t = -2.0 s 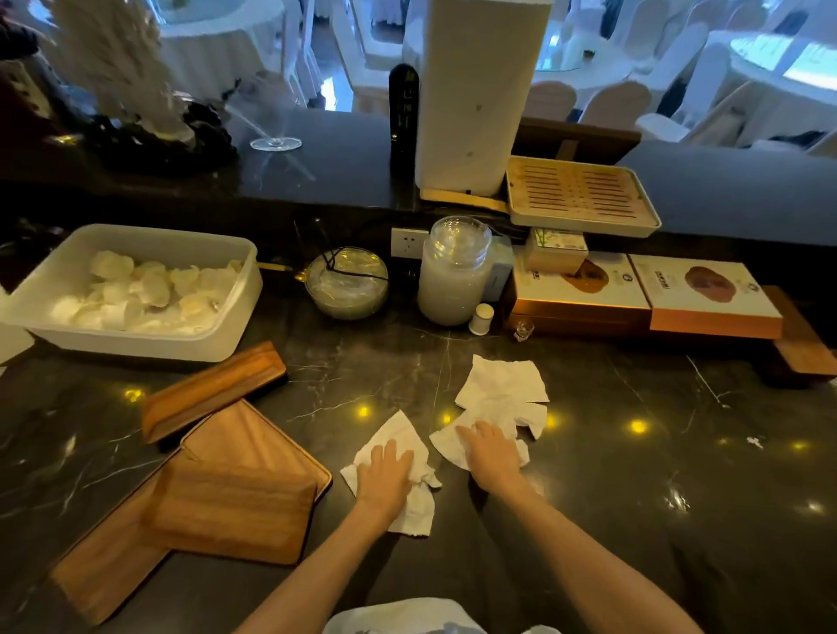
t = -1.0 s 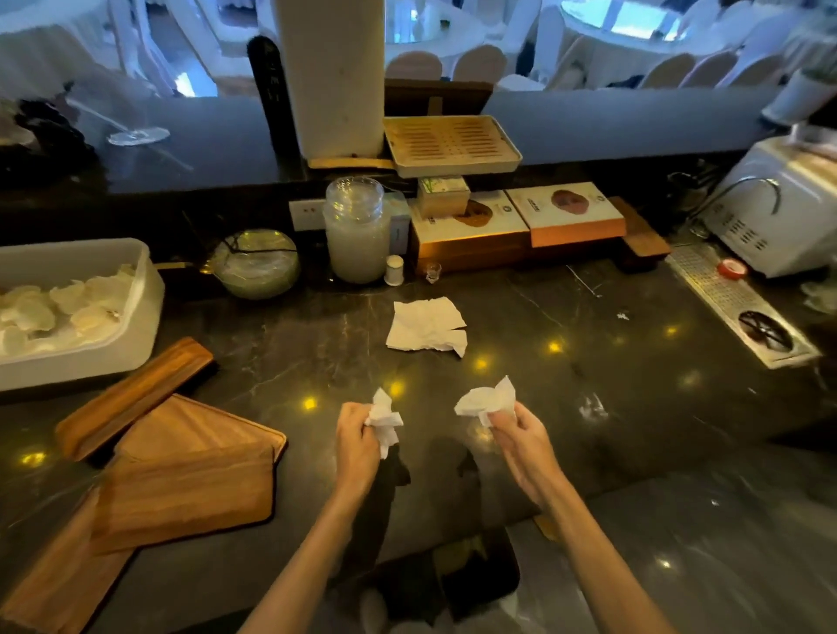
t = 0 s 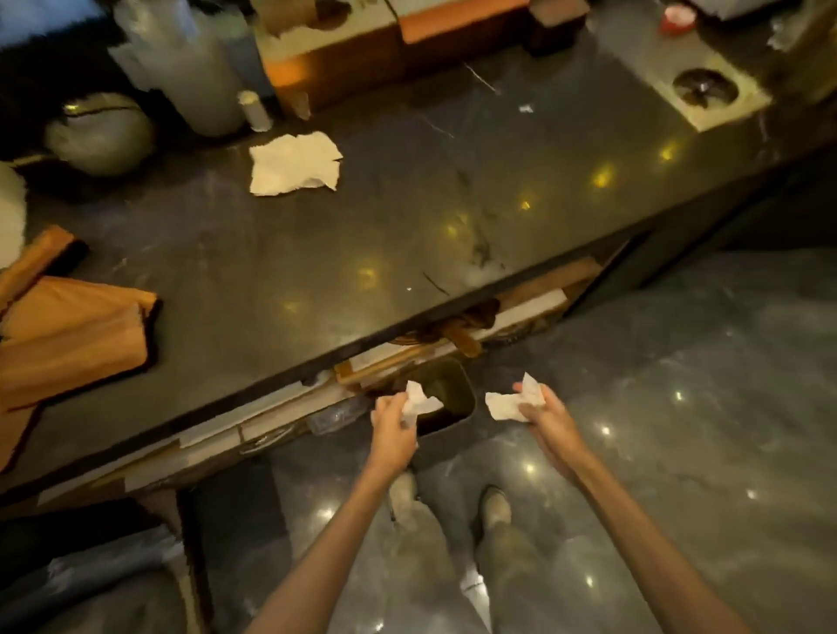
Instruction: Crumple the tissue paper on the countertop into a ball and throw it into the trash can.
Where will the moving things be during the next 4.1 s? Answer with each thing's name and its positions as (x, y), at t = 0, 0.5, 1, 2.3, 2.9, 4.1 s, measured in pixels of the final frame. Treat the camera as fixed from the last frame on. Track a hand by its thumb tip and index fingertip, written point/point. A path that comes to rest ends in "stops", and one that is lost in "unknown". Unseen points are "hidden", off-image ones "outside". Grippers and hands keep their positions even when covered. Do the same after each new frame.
white tissue paper: (515, 401) (475, 411) (441, 404) (448, 411) (448, 411) hidden
left hand: (409, 423)/(416, 402) (417, 408)/(424, 408) (426, 390)/(424, 392) (452, 423)/(454, 410) (178, 389)/(189, 364) (186, 170)/(177, 140)
right hand: (521, 411)/(512, 389) (476, 411)/(476, 407) (446, 399)/(446, 396) (511, 453)/(513, 418) (349, 345)/(330, 300) (284, 146)/(292, 105)

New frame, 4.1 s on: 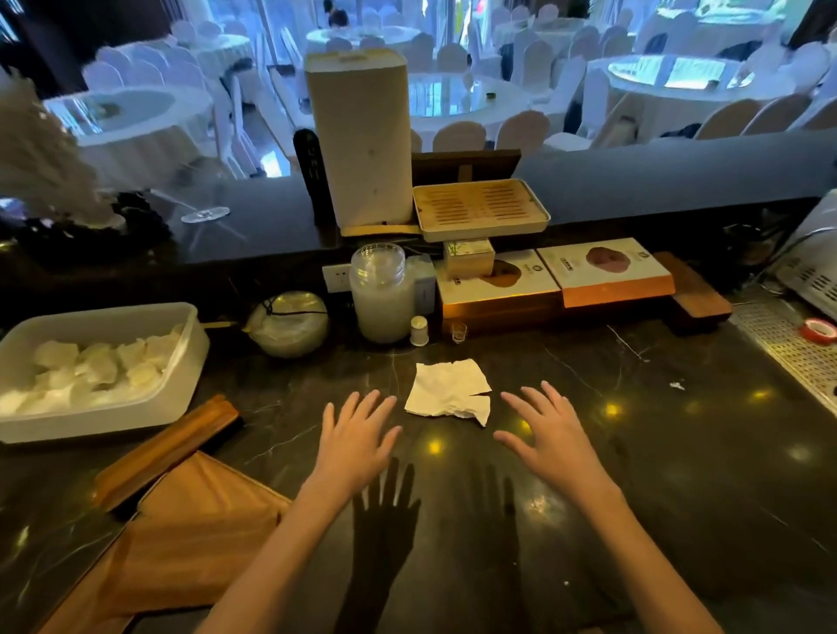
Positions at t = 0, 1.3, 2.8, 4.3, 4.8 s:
white tissue paper: (446, 390) (418, 417) (332, 623) outside outside
white tissue paper: (468, 407) (451, 383) (480, 575) outside outside
left hand: (398, 426)/(393, 392) (399, 417)/(415, 378) (322, 617)/(332, 625) outside outside
right hand: (497, 430)/(505, 388) (460, 388)/(468, 374) (498, 583)/(478, 575) outside outside

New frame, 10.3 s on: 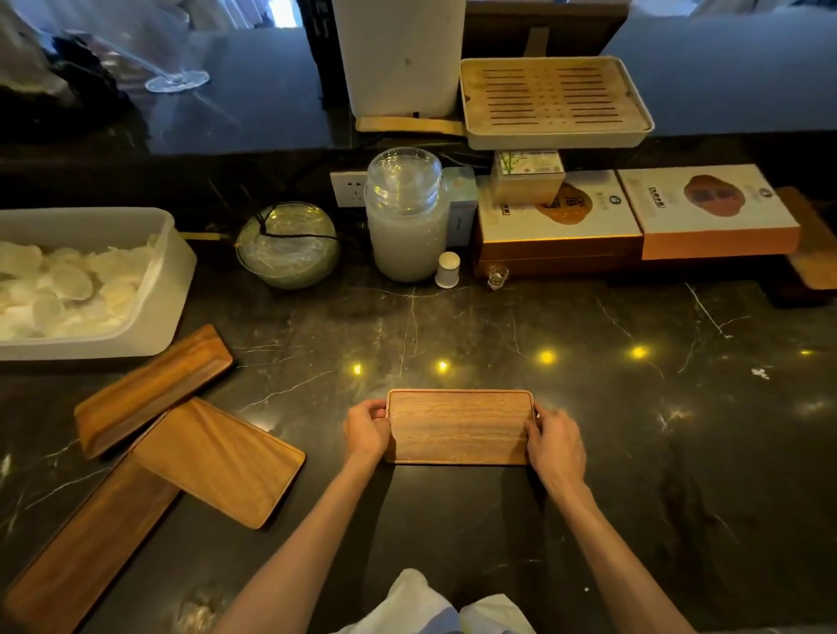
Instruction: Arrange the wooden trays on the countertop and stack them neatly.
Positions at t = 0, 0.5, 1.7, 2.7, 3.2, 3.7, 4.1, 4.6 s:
light wooden tray: (220, 461) (228, 460) (461, 428) (462, 424) (462, 425) (457, 419) stops
dark wooden tray: (94, 543) (94, 543) (94, 543) (94, 543) (94, 543) (94, 543) (119, 526) (136, 531)
left hand: (388, 416)/(388, 403) (136, 444)/(135, 436) (383, 420)/(381, 426) (383, 417)/(385, 421) (390, 409)/(395, 414) (199, 455)/(206, 450) outside (1, 622)/(3, 611)
right hand: (529, 421)/(530, 405) (307, 467)/(322, 451) (535, 422)/(537, 407) (541, 412)/(543, 403) (531, 419)/(537, 398) (329, 428)/(331, 404) (135, 489)/(139, 474) (175, 484)/(185, 473)

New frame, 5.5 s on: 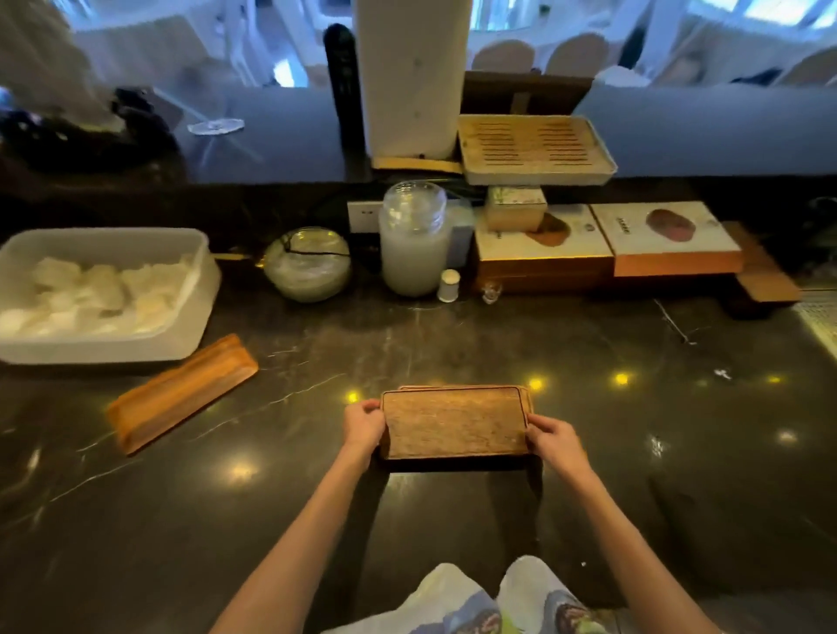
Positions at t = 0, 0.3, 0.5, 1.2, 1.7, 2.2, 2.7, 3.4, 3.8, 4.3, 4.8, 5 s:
orange-brown wooden tray: (182, 392) (182, 392) (182, 392) (182, 392) (182, 392) (182, 392) (183, 386) (209, 404) (299, 394) (460, 433) (466, 414) (464, 416)
left hand: (385, 415)/(391, 408) (406, 401)/(410, 392) (408, 401)/(410, 391) (407, 408)/(414, 404) (407, 410)/(413, 403) (363, 422)/(360, 405) (116, 422)/(126, 413) (111, 423)/(123, 417) (188, 409)/(200, 410) (394, 442)/(403, 421) (419, 411)/(409, 394) (418, 416)/(411, 403)
right hand: (529, 431)/(524, 417) (539, 427)/(531, 414) (537, 426)/(529, 412) (532, 397)/(540, 395) (529, 403)/(533, 398) (487, 391)/(498, 375) (245, 386)/(257, 376) (253, 381)/(263, 369) (367, 395)/(360, 377) (539, 440)/(539, 421) (541, 417)/(539, 397) (540, 418)/(535, 396)

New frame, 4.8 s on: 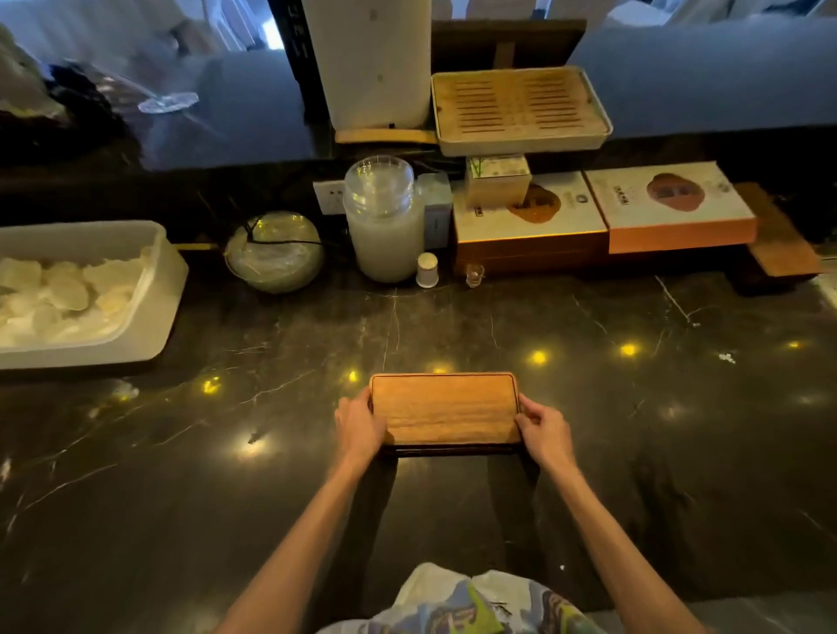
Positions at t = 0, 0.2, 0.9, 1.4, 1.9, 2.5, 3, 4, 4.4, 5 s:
left hand: (389, 411)/(380, 393) (389, 417)/(382, 402) (385, 411)/(384, 398) (384, 420)/(388, 397) (371, 402)/(355, 385) (384, 400)/(370, 380) (385, 428)/(380, 407) (429, 451)/(437, 426) (424, 451)/(422, 415) (404, 460)/(384, 423)
right hand: (520, 414)/(520, 392) (519, 415)/(516, 391) (503, 410)/(518, 387) (508, 421)/(516, 393) (529, 401)/(533, 382) (518, 389)/(519, 373) (493, 424)/(511, 413) (443, 441)/(443, 413) (486, 456)/(494, 419) (486, 462)/(502, 424)

